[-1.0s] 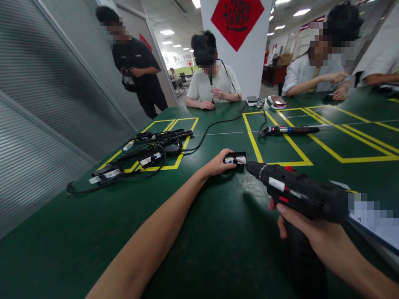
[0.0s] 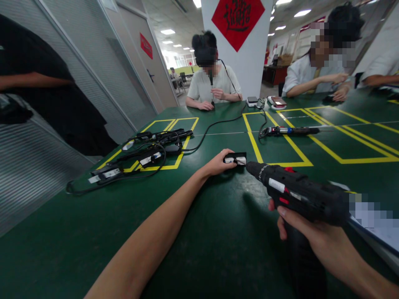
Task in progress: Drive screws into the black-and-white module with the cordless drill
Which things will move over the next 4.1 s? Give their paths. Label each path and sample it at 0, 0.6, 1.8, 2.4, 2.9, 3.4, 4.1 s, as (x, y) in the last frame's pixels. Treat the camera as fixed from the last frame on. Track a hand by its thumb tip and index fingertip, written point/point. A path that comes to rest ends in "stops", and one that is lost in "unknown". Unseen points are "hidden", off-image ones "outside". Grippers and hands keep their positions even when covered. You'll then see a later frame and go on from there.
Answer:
right hand: (279, 207)/(273, 210) (280, 207)/(290, 238) (279, 206)/(280, 231) (280, 206)/(289, 236) (279, 205)/(290, 237) (280, 207)/(274, 221) (279, 205)/(289, 236)

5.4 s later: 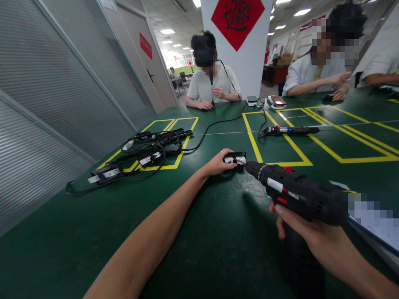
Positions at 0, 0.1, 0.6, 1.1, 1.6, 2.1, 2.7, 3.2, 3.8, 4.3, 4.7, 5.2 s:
right hand: (277, 206)/(282, 230) (279, 205)/(276, 222) (279, 205)/(275, 221) (278, 206)/(275, 223) (278, 206)/(276, 220) (278, 206)/(275, 224) (280, 207)/(278, 226) (279, 205)/(283, 230) (279, 204)/(275, 210) (279, 203)/(274, 212) (280, 204)/(275, 217) (278, 204)/(284, 232)

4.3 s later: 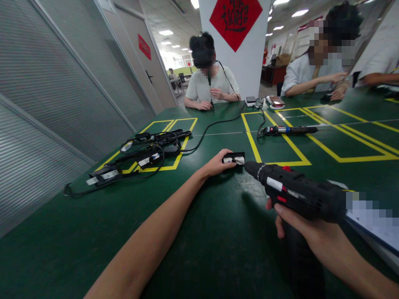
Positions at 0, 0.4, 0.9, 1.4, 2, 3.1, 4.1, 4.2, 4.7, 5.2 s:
right hand: (277, 203)/(273, 212) (278, 204)/(274, 217) (277, 204)/(283, 231) (278, 204)/(275, 214) (279, 204)/(275, 216) (277, 205)/(275, 217) (277, 203)/(272, 209) stops

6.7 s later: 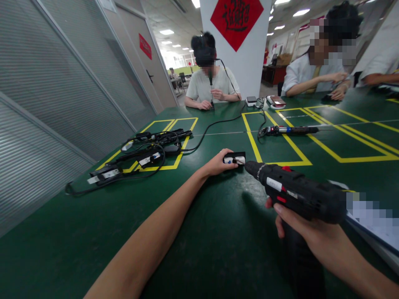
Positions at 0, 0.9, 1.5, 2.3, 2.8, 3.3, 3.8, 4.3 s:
right hand: (277, 205)/(274, 215) (278, 204)/(278, 224) (277, 203)/(274, 220) (277, 204)/(283, 231) (277, 203)/(275, 223) (278, 204)/(273, 215) (278, 203)/(274, 213) (279, 203)/(280, 225)

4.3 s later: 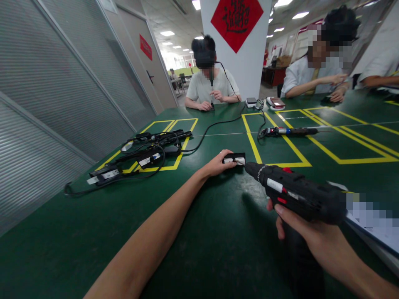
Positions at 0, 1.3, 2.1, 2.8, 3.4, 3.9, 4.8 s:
right hand: (279, 205)/(280, 226) (276, 205)/(272, 214) (278, 206)/(273, 218) (278, 205)/(273, 220) (278, 205)/(280, 229) (278, 204)/(271, 213) (277, 205)/(270, 214)

